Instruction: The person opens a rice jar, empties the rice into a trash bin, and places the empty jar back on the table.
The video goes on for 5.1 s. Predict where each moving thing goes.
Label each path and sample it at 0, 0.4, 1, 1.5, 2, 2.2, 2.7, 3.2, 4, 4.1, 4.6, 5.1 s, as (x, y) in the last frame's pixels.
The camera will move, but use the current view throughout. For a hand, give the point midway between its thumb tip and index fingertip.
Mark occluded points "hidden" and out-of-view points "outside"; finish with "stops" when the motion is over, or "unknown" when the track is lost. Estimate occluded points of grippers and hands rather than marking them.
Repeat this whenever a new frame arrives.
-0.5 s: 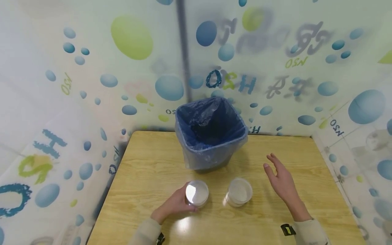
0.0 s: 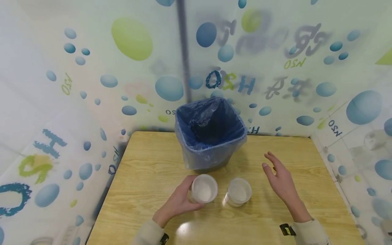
clear plastic rice jar: (203, 191) (210, 186) (212, 181) (214, 177) (214, 179) (213, 178) (211, 178) (212, 179) stops
clear plastic jar lid: (205, 188) (213, 183) (219, 178) (222, 174) (224, 173) (222, 171) (221, 170) (223, 174) (223, 176) (223, 174) stops
left hand: (199, 193) (206, 188) (205, 182) (208, 179) (208, 181) (207, 179) (207, 178) (208, 180) (209, 180) (209, 180) (211, 177) (212, 179)
right hand: (261, 159) (258, 160) (231, 167) (215, 170) (217, 169) (216, 169) (214, 166) (213, 168) (214, 174) (213, 174) (213, 169) (214, 170)

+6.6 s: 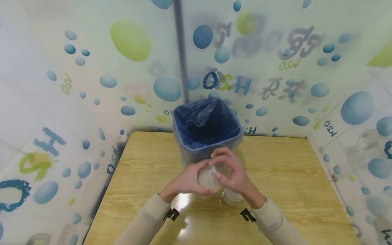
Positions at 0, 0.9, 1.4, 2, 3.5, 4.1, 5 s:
right hand: (210, 169) (208, 161) (208, 164) (208, 168) (211, 164) (210, 169) (212, 168)

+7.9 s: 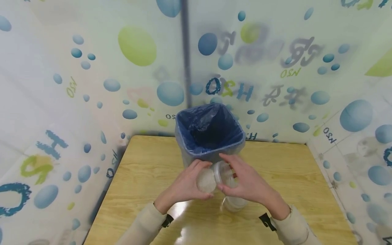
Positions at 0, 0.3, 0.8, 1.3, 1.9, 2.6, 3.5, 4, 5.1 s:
clear plastic jar lid: (224, 174) (225, 176) (222, 175) (224, 175) (224, 175) (227, 175) (224, 174) (225, 175) (232, 174)
right hand: (216, 170) (216, 174) (220, 169) (216, 172) (220, 169) (219, 172) (219, 171) (217, 173) (227, 172)

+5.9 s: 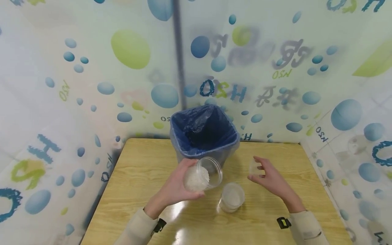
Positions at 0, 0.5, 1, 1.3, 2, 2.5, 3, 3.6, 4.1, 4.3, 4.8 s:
clear plastic rice jar: (203, 176) (189, 171) (173, 162) (168, 155) (167, 150) (168, 148) (168, 145) (178, 134) (186, 130) stops
clear plastic jar lid: (253, 169) (263, 183) (263, 187) (264, 188) (265, 188) hidden hidden hidden hidden hidden hidden
left hand: (198, 179) (186, 175) (170, 166) (166, 159) (163, 154) (164, 152) (164, 149) (173, 137) (180, 131) stops
right hand: (249, 166) (256, 180) (257, 184) (256, 185) (255, 148) (235, 136) (233, 138) stops

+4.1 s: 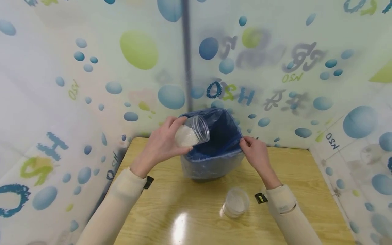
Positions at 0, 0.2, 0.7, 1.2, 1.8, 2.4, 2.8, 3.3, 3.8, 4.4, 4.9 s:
left hand: (186, 134) (186, 134) (186, 132) (186, 132) (185, 128) stops

